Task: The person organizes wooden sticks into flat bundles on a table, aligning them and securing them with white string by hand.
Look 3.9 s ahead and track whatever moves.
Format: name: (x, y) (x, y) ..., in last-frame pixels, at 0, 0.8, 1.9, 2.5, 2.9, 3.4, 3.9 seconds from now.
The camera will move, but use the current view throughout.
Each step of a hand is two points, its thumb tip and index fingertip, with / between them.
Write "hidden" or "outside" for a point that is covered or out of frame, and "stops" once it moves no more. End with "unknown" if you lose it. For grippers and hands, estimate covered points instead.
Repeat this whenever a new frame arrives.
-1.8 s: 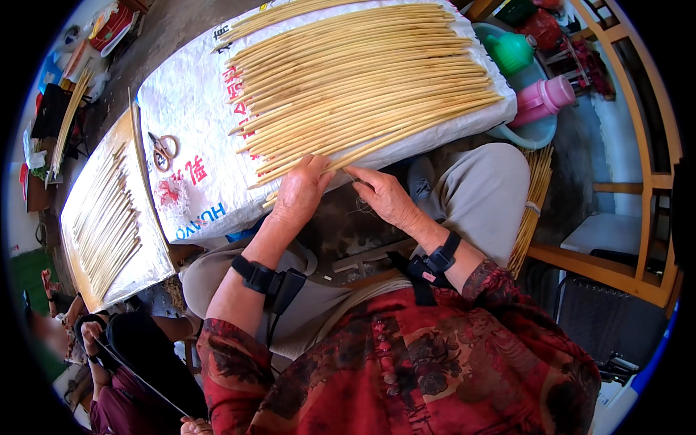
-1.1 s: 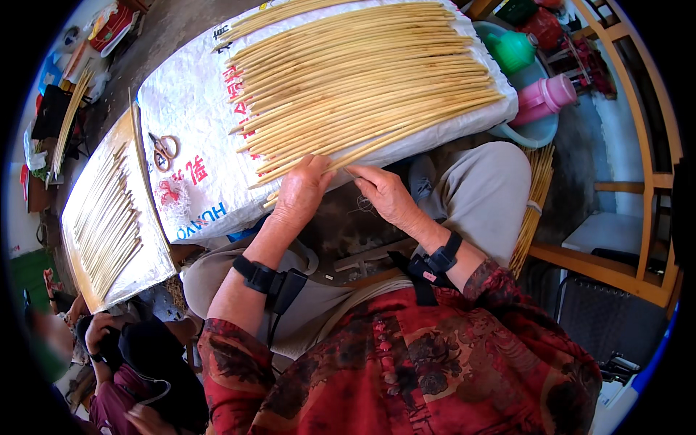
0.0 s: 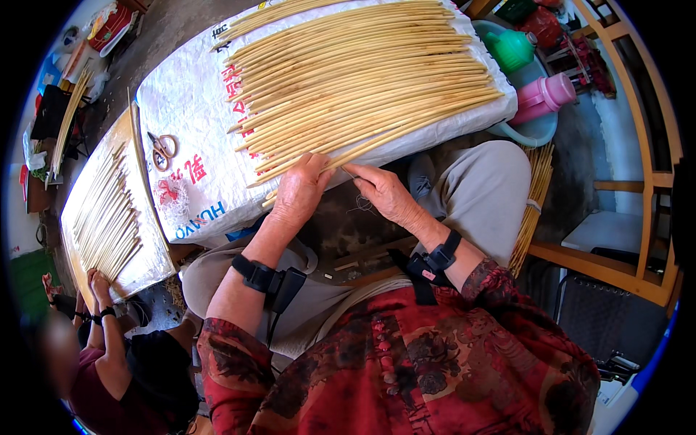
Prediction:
right hand: (357, 183)/(348, 165) (355, 186)/(347, 171) (351, 181)/(344, 169) (353, 181)/(346, 172) (355, 180)/(350, 173) (359, 184)/(353, 177) (361, 186)/(355, 182)

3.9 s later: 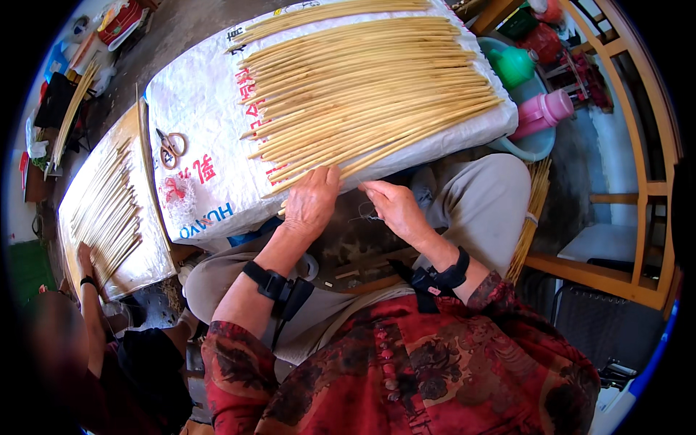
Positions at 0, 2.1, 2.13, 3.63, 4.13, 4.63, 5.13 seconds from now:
bundle of wooden sticks: (391, 144) (394, 136) (394, 135) (375, 122) (374, 129) (375, 132) (379, 125)
white string: (368, 212) (364, 203) (364, 203) (408, 134) (389, 112) (377, 121) (395, 215)
single wooden stick: hidden hidden hidden (379, 101) (381, 98) (360, 82) (378, 101)
left hand: (340, 185)/(333, 176) (346, 176)/(340, 176) (346, 176)/(340, 177) (332, 174)/(322, 168) (335, 183)/(330, 176) (329, 180)/(331, 173) (335, 172)/(327, 168)
right hand: (369, 193)/(363, 190) (360, 182)/(361, 174) (360, 182)/(361, 175) (411, 99)/(417, 101) (364, 72)/(368, 73) (344, 77)/(349, 77) (410, 219)/(412, 219)

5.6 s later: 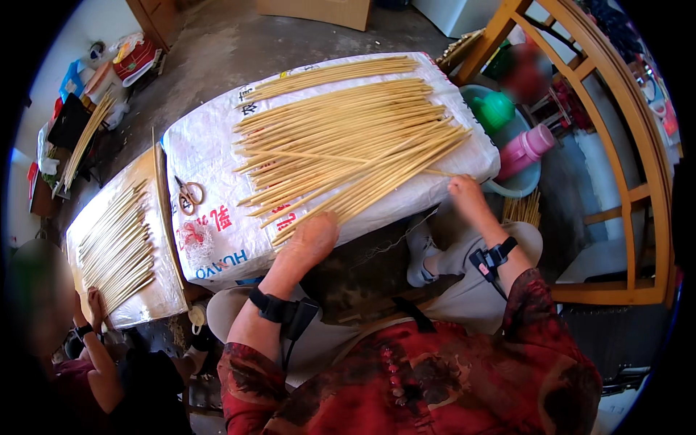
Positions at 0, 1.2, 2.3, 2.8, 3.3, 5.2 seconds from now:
bundle of wooden sticks: (370, 183) (369, 200) (371, 188) (380, 177) (369, 185) (369, 190)
white string: (403, 235) (463, 163) (459, 177) (460, 177) hidden (464, 135)
single wooden stick: (353, 160) hidden hidden hidden (380, 193) (372, 154)
left hand: (334, 231)/(326, 228) (343, 244)/(343, 239) (340, 242)/(336, 241) (334, 239)/(328, 240) (343, 233)/(336, 234) (322, 234)/(324, 229)
right hand: (448, 186)/(450, 188) (465, 138)/(459, 139) (451, 151)/(453, 150) (460, 150)/(461, 148) (455, 153)/(456, 151) (527, 75)/(525, 74)

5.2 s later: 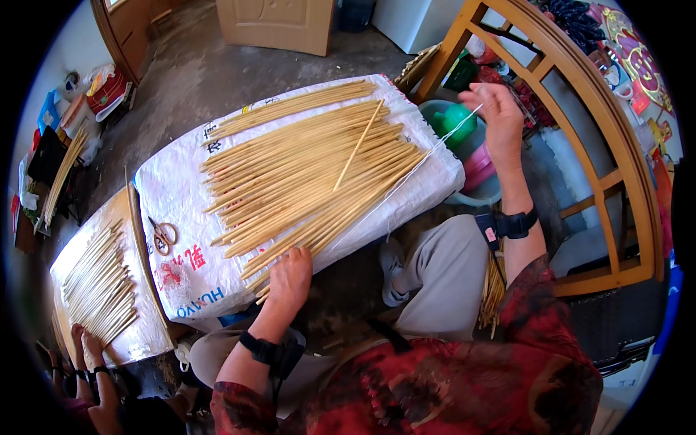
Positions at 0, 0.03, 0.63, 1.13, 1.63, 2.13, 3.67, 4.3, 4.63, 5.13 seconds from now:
bundle of wooden sticks: (339, 219) (337, 218) (338, 219) (334, 232) (337, 233) (326, 223) stops
white string: (426, 157) (423, 158) (373, 252) hidden hidden hidden hidden hidden hidden hidden
left hand: (298, 265)/(299, 260) (297, 264)/(298, 260) (302, 264)/(302, 260) (301, 266)/(300, 262) (306, 269)/(304, 266) (299, 251)/(298, 243) unknown
right hand: (485, 89)/(483, 88) (487, 83)/(480, 83) (379, 154)/(376, 151) (378, 186)/(375, 183) (350, 197)/(350, 192) (346, 188)/(345, 183) (350, 181)/(349, 178) stops

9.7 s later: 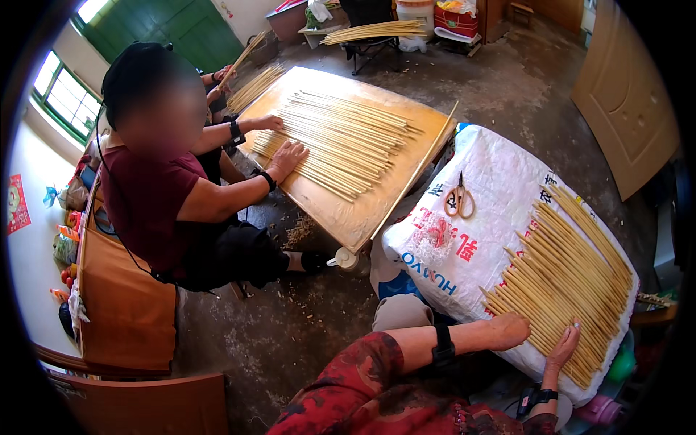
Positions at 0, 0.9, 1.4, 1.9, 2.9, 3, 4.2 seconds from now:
long wooden stick: (415, 171) (415, 171) (415, 171) (415, 171) (415, 171) (415, 171) (331, 159)
left hand: (517, 341)/(516, 337) (514, 343)/(513, 338) (513, 340)/(512, 338) (512, 340)/(511, 337) (495, 262)/(494, 257) (473, 240)/(472, 236) (352, 178)/(355, 182)

